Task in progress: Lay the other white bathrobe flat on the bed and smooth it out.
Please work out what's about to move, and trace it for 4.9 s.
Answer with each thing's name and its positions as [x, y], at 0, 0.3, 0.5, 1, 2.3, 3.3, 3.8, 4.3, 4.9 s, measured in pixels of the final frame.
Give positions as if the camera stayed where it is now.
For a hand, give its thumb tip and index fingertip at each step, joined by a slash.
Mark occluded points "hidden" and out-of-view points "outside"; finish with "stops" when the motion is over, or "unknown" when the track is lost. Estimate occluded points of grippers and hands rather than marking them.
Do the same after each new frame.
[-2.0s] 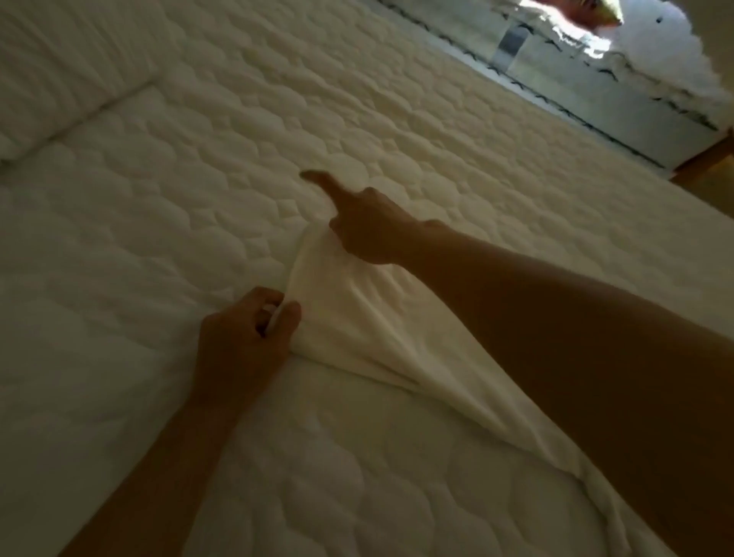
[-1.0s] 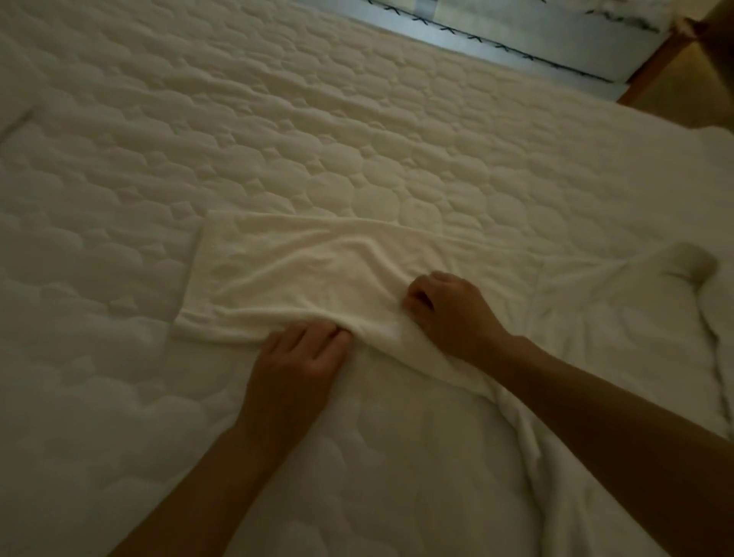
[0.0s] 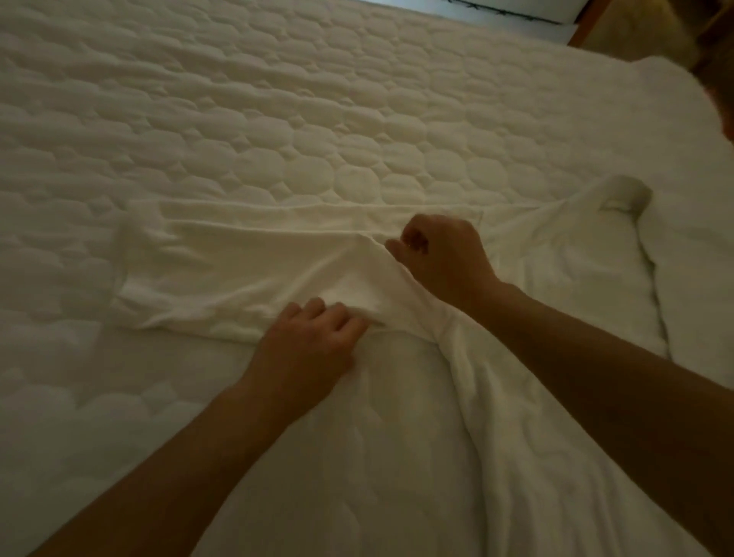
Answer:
white bathrobe: [550, 454] [579, 448] [592, 437] [597, 373] [636, 418] outside outside outside outside
left hand: [341, 357]/[347, 331] [397, 332]/[393, 332] [364, 290]/[375, 318] [334, 325]/[316, 296] [351, 300]/[316, 243] outside outside outside outside
right hand: [389, 241]/[407, 249] [426, 258]/[434, 264] [443, 262]/[449, 264] [434, 348]/[428, 329] [440, 376]/[439, 334] outside outside outside outside

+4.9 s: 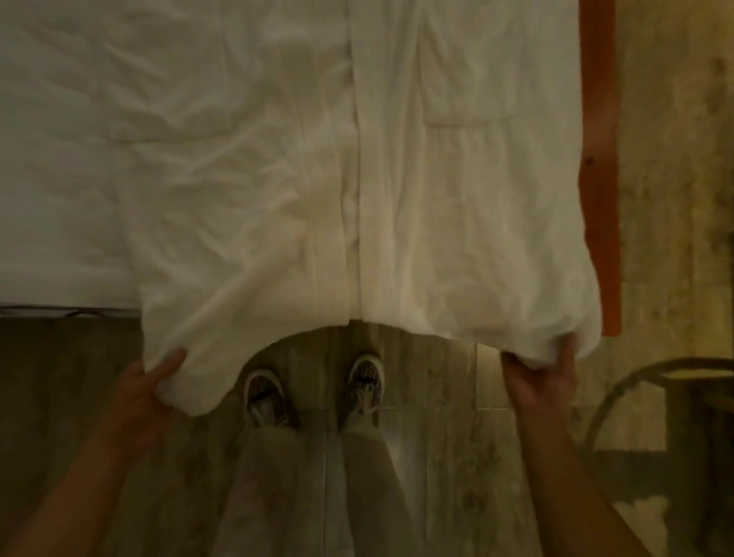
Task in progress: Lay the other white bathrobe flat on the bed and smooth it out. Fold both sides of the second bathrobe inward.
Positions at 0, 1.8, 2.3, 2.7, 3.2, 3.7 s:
white bathrobe: [356, 126] outside outside outside outside outside
left hand: [180, 353]/[189, 340] outside outside outside unknown
right hand: [563, 328]/[545, 328] outside outside unknown

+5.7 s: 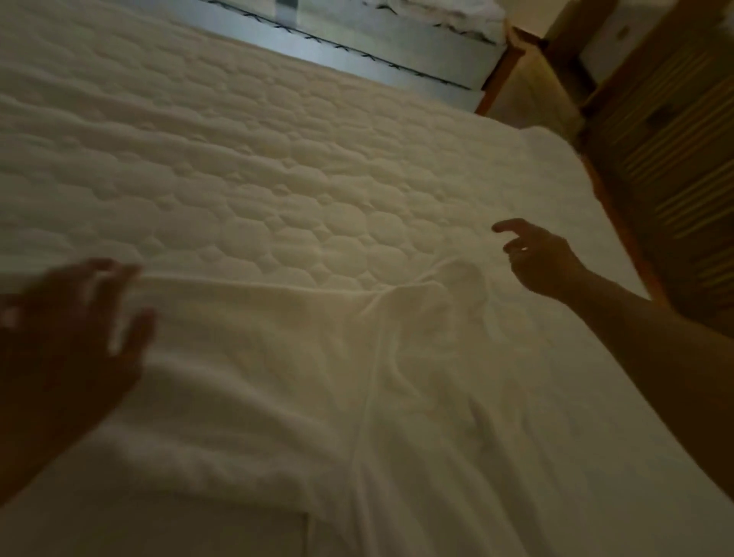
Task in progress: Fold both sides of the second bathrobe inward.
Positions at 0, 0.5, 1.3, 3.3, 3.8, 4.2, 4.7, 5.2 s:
white bathrobe: [413, 448] [412, 418] [425, 399] hidden hidden hidden outside outside
left hand: [162, 307]/[139, 268] [311, 336]/[298, 298] [306, 330]/[291, 294] unknown
right hand: [517, 253]/[493, 237] [445, 271]/[416, 266] [479, 256]/[500, 274] unknown

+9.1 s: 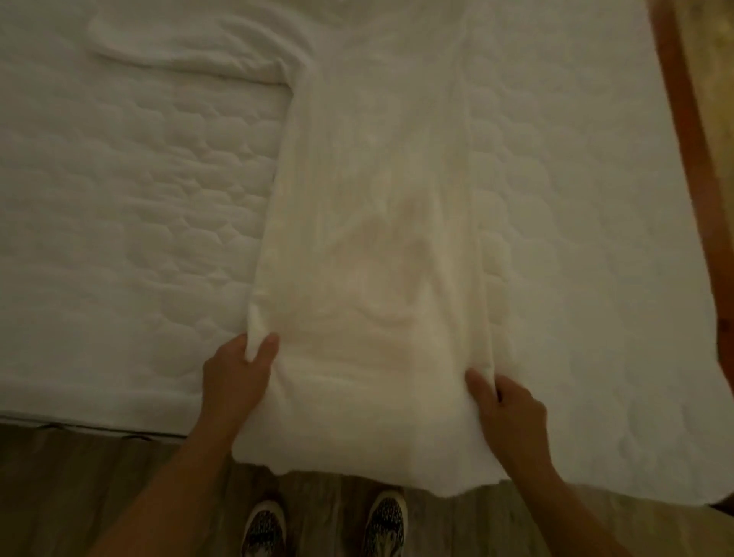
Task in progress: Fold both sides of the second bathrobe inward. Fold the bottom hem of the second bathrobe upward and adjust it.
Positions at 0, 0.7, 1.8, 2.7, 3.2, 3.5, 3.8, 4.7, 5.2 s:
white bathrobe: [373, 218] [377, 137] [378, 120] [375, 140] [370, 188] [369, 207] [368, 247] [372, 316] [361, 234]
left hand: [272, 335]/[267, 342] [380, 191]/[373, 159] [352, 8]/outside [351, 3]/outside [369, 137]/[359, 109] [361, 275]/[354, 240] [334, 466]/[317, 414] outside/[261, 548] [201, 424]/[221, 393]
right hand: [474, 370]/[473, 406] [386, 189]/[401, 156] [441, 21]/outside [402, 5]/outside [384, 157]/[410, 134] [372, 278]/[391, 240] [390, 443]/[409, 395] outside/[459, 556] [569, 466]/[544, 440]

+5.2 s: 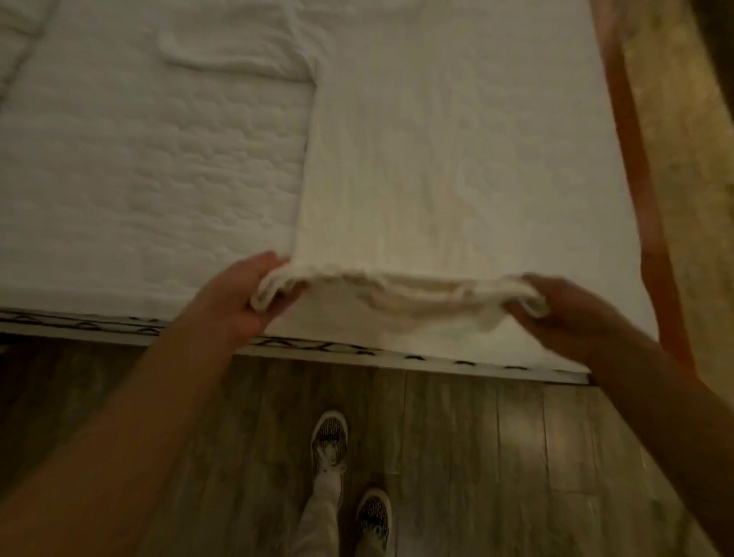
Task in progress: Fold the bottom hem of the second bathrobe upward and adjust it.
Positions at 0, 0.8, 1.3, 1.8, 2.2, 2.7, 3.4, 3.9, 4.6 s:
white bathrobe: [384, 149] [383, 155] [385, 136] [386, 133] [362, 108] [382, 82] [385, 94] [376, 111] [385, 136]
left hand: [290, 268]/[297, 257] [342, 182]/[309, 178] [336, 156]/[314, 142] [348, 174]/[338, 149] [232, 46]/[235, 59] outside [359, 69]/[352, 46] [368, 47]/[362, 28] [314, 115]/[301, 121]
right hand: [507, 289]/[494, 279] [453, 188]/[482, 199] [449, 165]/[473, 153] [419, 176]/[437, 158] [343, 88]/[358, 77] [344, 95]/[357, 79] [431, 27]/[439, 35] [388, 42]/[398, 21] [458, 101]/[458, 133]

